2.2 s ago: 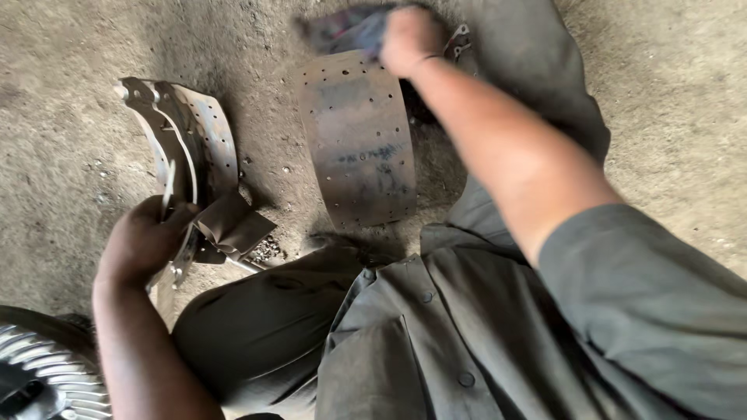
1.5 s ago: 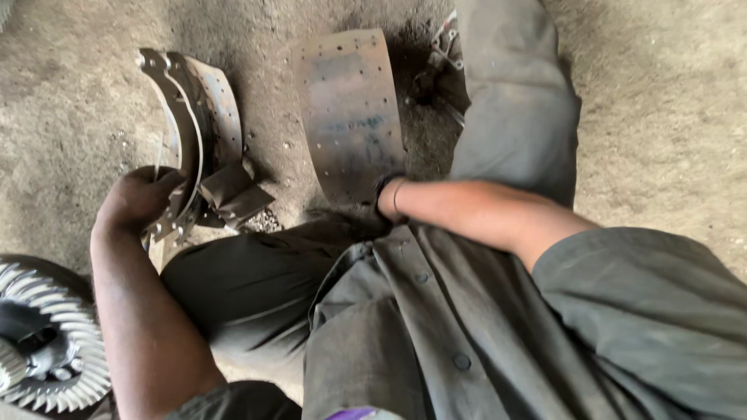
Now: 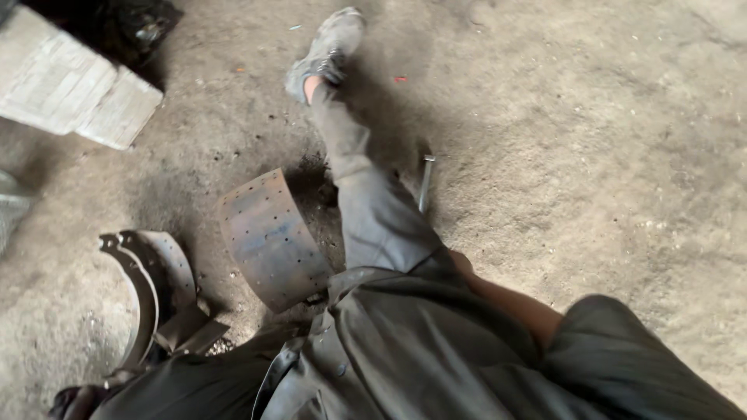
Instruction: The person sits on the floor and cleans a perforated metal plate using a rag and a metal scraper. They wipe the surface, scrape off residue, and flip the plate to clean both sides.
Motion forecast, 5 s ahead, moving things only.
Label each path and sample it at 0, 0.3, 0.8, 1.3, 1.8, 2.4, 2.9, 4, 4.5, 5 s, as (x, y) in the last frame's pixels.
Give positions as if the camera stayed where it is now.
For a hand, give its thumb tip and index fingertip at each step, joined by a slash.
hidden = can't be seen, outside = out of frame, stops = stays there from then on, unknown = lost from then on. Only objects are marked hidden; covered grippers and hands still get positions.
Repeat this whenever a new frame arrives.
dark blue rag: hidden outside outside outside outside outside outside outside (101, 397) outside
flat metal scraper blade: hidden hidden outside outside outside outside outside outside (85, 411) outside
metal rod tool: (426, 183) (426, 183) (426, 183) (475, 221) (435, 204) hidden hidden hidden hidden hidden
right hand: (429, 256)/(434, 253) (416, 211)/(424, 207) (395, 192)/(401, 188) (449, 220)/(454, 216) (446, 217)/(450, 212) (403, 226)/(409, 223) (397, 215)/(407, 212) (404, 217)/(414, 215) (400, 210)/(413, 207) (406, 205)/(418, 202)

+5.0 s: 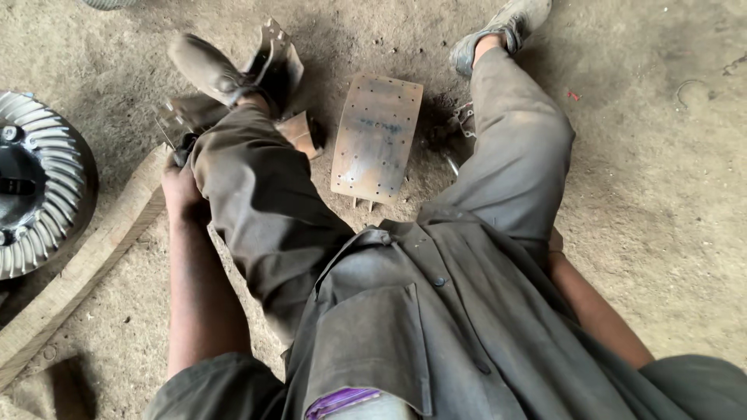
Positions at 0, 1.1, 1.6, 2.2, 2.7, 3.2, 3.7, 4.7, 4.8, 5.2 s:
dark blue rag: (184, 148) (396, 188) (457, 201) (487, 120) stops
flat metal scraper blade: (167, 136) (369, 160) (443, 166) (408, 166) (481, 134) (432, 164) (416, 153) (409, 163) (410, 162) (413, 147)
curved perforated metal plate: (377, 138) (377, 138) (377, 138) (377, 138) (427, 149) (410, 172) (404, 167) stops
left hand: (196, 146)/(197, 144) (398, 187)/(398, 188) (463, 184)/(454, 171) (420, 166)/(426, 164) (380, 165)/(377, 170) (367, 172)/(351, 172) (427, 231)/(426, 197) (425, 240)/(425, 206) stops
right hand: (527, 210)/(529, 216) (599, 173)/(597, 164) (471, 204)/(474, 170) (430, 204)/(429, 184) (459, 165)/(466, 162) (441, 194)/(447, 187) (425, 181)/(421, 153) (422, 176)/(420, 175) (421, 178)/(413, 160) (422, 173)/(416, 156)

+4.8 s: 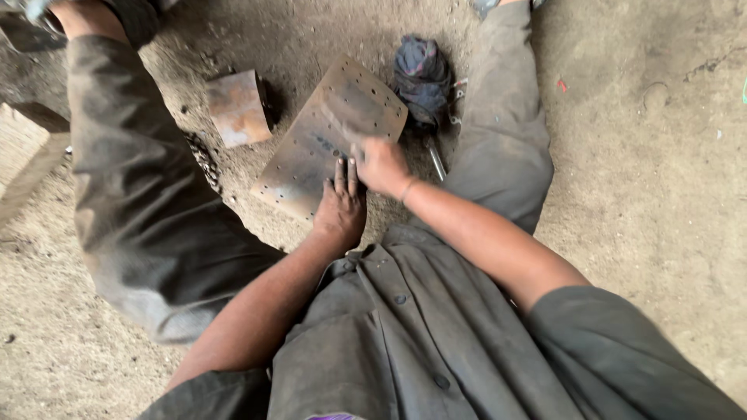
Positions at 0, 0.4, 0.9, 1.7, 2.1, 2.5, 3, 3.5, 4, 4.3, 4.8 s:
flat metal scraper blade: (341, 128) (344, 111) (342, 110) (335, 127) (337, 108) (325, 137) (349, 100) (337, 111) (330, 132) stops
left hand: (357, 215)/(359, 180) (360, 213)/(363, 176) (360, 214)/(361, 175) (356, 221)/(357, 180) (354, 217)/(360, 174) (350, 218)/(354, 179) (344, 221)/(352, 177) stops
right hand: (353, 147)/(344, 126) (355, 141)/(348, 121) (351, 138)/(346, 120) (351, 149)/(341, 128) (350, 138)/(339, 118) (351, 155)/(345, 156) (357, 130)/(346, 114) (351, 131)/(344, 120) (350, 152)/(341, 140) (351, 144)/(342, 129) (353, 149)/(344, 131)

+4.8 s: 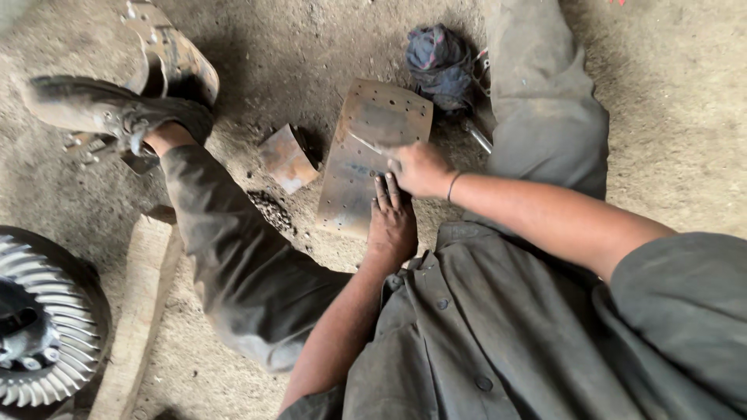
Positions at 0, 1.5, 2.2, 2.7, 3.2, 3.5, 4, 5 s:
flat metal scraper blade: (369, 146) (365, 158) (368, 159) (361, 162) (364, 153) (363, 148) (362, 126) (363, 129)
right hand: (392, 156)/(379, 143) (383, 167)/(372, 157) (396, 167)/(393, 169) (385, 167)/(382, 167) (384, 161)/(371, 149) (384, 154)/(379, 157) (386, 153)/(378, 147) (378, 134)/(370, 124)

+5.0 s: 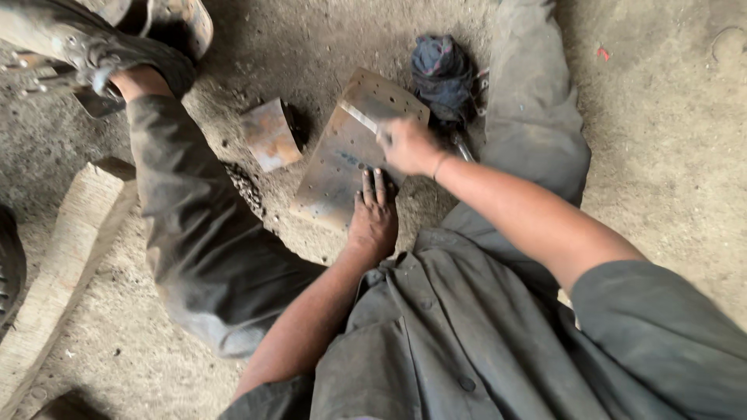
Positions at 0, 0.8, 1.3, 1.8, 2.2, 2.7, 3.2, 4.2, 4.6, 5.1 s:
flat metal scraper blade: (363, 120) (369, 108) (372, 116) (375, 116) (372, 132) (372, 118) (379, 103) (380, 91) (371, 94) (388, 85)
right hand: (377, 129)/(371, 117) (378, 130)/(374, 116) (382, 139)/(379, 125) (388, 141)/(386, 135) (385, 141)/(384, 132) (385, 132)/(381, 118) (385, 122)/(380, 111) (390, 112)/(385, 103) (388, 106)/(381, 100) (395, 93)/(390, 83)

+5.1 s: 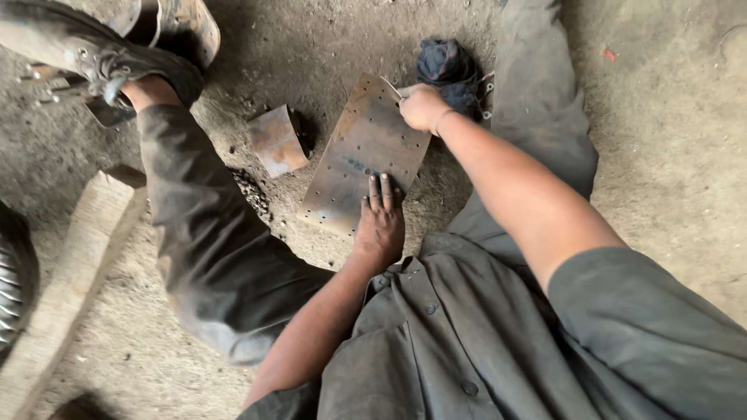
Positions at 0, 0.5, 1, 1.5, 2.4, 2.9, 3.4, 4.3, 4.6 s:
flat metal scraper blade: (393, 90) (370, 153) (378, 135) (374, 141) (367, 162) (377, 161) (373, 158) (361, 161) (359, 153)
left hand: (396, 224)/(393, 186) (415, 226)/(399, 186) (423, 242)/(397, 195) (427, 243)/(397, 197) (425, 240)/(398, 198) (425, 241)/(397, 197) (426, 243)/(399, 199) stops
right hand: (400, 98)/(396, 88) (399, 171)/(383, 154) (395, 160)/(383, 142) (392, 167)/(384, 156) (390, 174)/(371, 157) (394, 168)/(383, 161) (389, 171)/(375, 159) (390, 178)/(370, 168) (385, 177)/(366, 167)

